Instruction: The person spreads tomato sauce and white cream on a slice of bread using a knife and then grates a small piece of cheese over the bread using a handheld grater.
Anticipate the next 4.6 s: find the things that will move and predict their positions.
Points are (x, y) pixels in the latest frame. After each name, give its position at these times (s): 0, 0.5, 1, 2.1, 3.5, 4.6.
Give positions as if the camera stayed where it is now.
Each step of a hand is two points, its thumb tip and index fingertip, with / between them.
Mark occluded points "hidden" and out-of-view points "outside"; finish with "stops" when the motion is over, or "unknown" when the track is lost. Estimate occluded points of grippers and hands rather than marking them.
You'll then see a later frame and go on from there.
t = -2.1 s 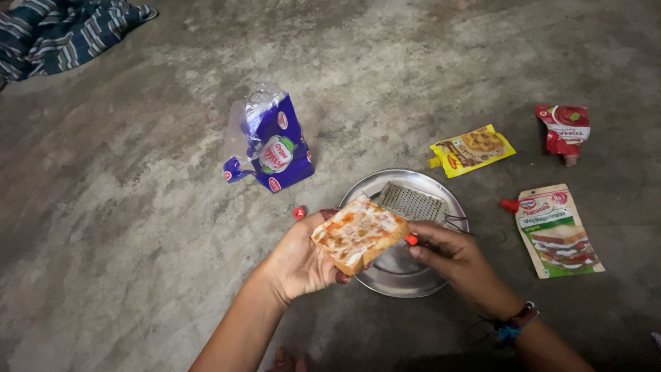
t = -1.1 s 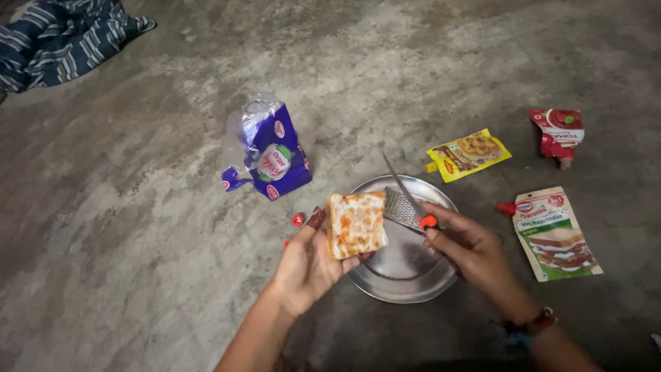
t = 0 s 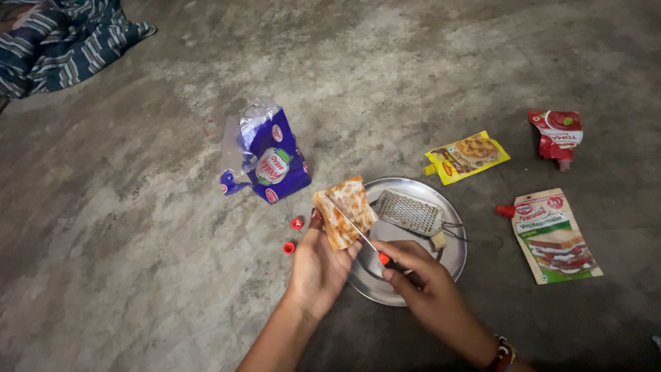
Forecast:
bread slice with sauce: (345, 212) (336, 207) (333, 214) (348, 218) (375, 246) (372, 247)
knife with black and orange handle: (382, 257) (381, 259) (409, 239) (412, 237) (453, 205) (491, 177)
left hand: (321, 218)/(341, 197) (308, 209)/(334, 194) (299, 206)/(336, 198) (314, 217)/(347, 203) (352, 240)/(365, 227) (341, 223)/(338, 213)
right hand: (386, 277)/(376, 243) (384, 278)/(372, 251) (413, 254)/(403, 229) (411, 252)/(406, 227) (462, 217)/(459, 191) (486, 186)/(487, 172)

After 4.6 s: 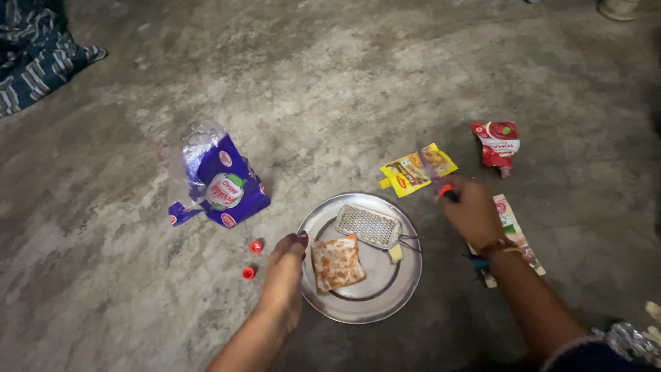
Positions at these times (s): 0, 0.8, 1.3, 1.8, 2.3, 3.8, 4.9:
bread slice with sauce: (337, 262) (337, 262) (341, 266) (344, 242) stops
handheld metal grater: (371, 226) (368, 229) (391, 170) (388, 175) (329, 217) (303, 231) (311, 228)
left hand: (302, 242)/(300, 232) (297, 265)/(297, 253) (333, 304)/(326, 230) (340, 277)/(329, 203) (336, 279)/(343, 263) (291, 285)/(304, 275) (285, 270)/(300, 271)
right hand: (438, 197)/(439, 184) (434, 246)/(428, 242) (447, 239)/(437, 233) (433, 247)/(423, 243) (354, 294)/(345, 286) (404, 231)/(408, 221) (393, 254)/(372, 240)

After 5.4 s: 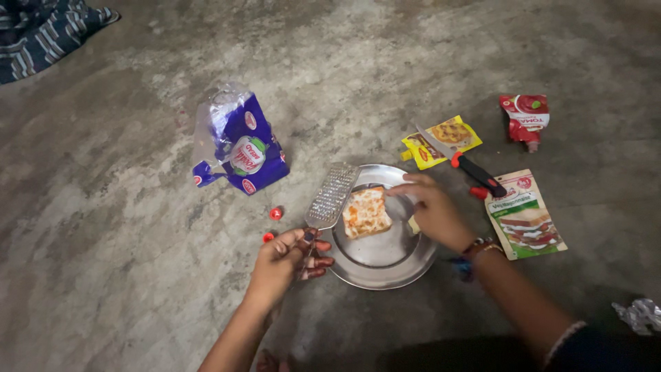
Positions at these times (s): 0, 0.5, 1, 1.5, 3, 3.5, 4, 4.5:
handheld metal grater: (330, 197) (333, 199) (338, 196) (345, 202) (357, 212) stops
small piece of cheese: (414, 224) (414, 224) (414, 224) (413, 228) (361, 196) (357, 198) (356, 199) (359, 194)
left hand: (307, 237)/(320, 238) (308, 237)/(321, 240) (307, 240)/(322, 235) (311, 242)/(325, 236) (329, 233)/(344, 231) (332, 232)/(344, 233) (330, 231)/(343, 231) (330, 226)/(343, 228)
right hand: (422, 208)/(390, 192) (415, 210)/(388, 188) (419, 208)/(411, 201) (413, 242)/(413, 218) (360, 205)/(359, 186) stops

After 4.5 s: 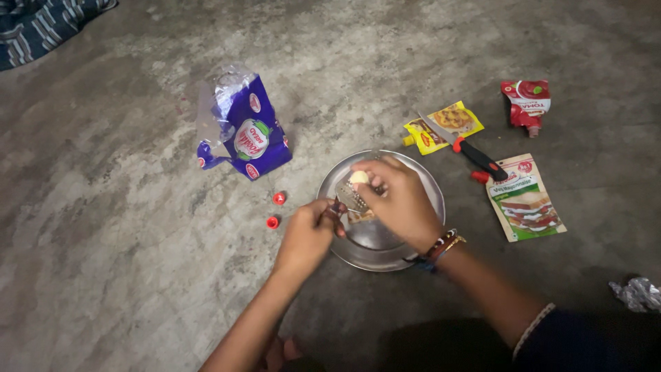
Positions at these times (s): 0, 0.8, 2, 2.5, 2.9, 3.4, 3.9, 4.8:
handheld metal grater: (357, 193) (360, 184) (353, 176) (359, 171) (359, 171) (362, 170) (365, 169) (362, 177)
small piece of cheese: (359, 178) (375, 159) (356, 167) (372, 156) (366, 162) (379, 154) (390, 147) (389, 158)
left hand: (330, 211)/(343, 213) (329, 210)/(343, 208) (321, 193)/(334, 196) (325, 186)/(336, 193) (326, 186)/(336, 193) (326, 188)/(336, 195) (326, 187)/(337, 194) (325, 194)/(334, 199)
right hand: (360, 186)/(357, 168) (370, 167)/(369, 147) (357, 174)/(349, 156) (368, 164)/(363, 144) (363, 170)/(357, 153) (375, 163)/(367, 147) (385, 154)/(377, 138) (386, 164)/(380, 150)

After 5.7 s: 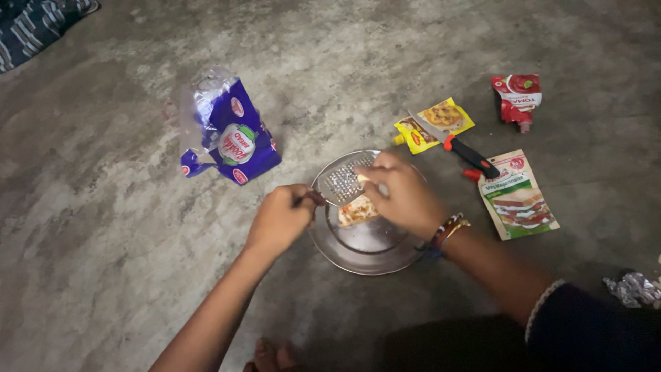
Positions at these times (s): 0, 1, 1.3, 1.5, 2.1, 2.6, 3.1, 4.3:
handheld metal grater: (348, 181) (352, 198) (349, 199) (352, 201) (352, 198) (354, 197) (356, 200) (350, 193)
small piece of cheese: (365, 178) (383, 186) (376, 195) (385, 190) (369, 203) (380, 197) (385, 194) (370, 192)
left hand: (308, 200)/(321, 200) (308, 220)/(318, 221) (308, 220)/(316, 220) (309, 218)/(318, 222) (309, 218)/(322, 215) (312, 216)/(323, 216) (311, 221)/(322, 219) (307, 214)/(317, 213)
right hand: (366, 186)/(359, 170) (378, 192)/(377, 181) (375, 202)/(373, 190) (381, 196)/(378, 184) (368, 207)/(367, 195) (378, 203)/(376, 190) (380, 200)/(378, 189) (369, 195)/(367, 184)

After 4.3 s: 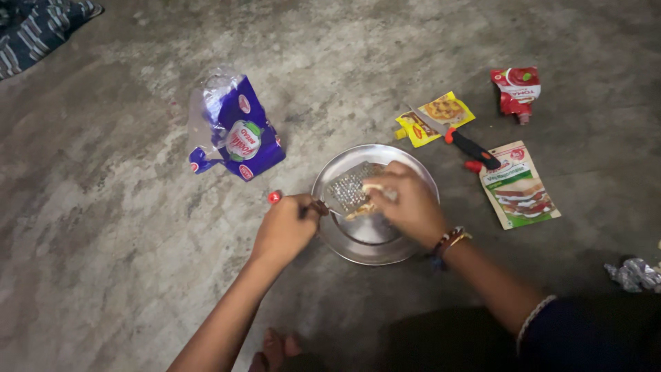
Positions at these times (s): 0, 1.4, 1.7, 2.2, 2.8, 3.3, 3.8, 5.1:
handheld metal grater: (353, 189) (354, 189) (355, 191) (353, 191) (341, 190) (339, 200) stops
small piece of cheese: (373, 188) (381, 184) (371, 195) (371, 196) (386, 181) (367, 191) (355, 185) (350, 195)
left hand: (312, 211)/(322, 210) (313, 212)/(324, 210) (314, 210)/(323, 209) (315, 212)/(325, 211) (296, 213)/(308, 214) (299, 224)/(311, 222) (305, 223)/(317, 222) (313, 220)/(324, 218)
right hand: (372, 191)/(370, 180) (378, 188)/(374, 176) (371, 199)/(367, 188) (369, 201)/(367, 191) (386, 183)/(379, 172) (364, 196)/(362, 182) (351, 191)/(344, 176) (350, 200)/(346, 185)

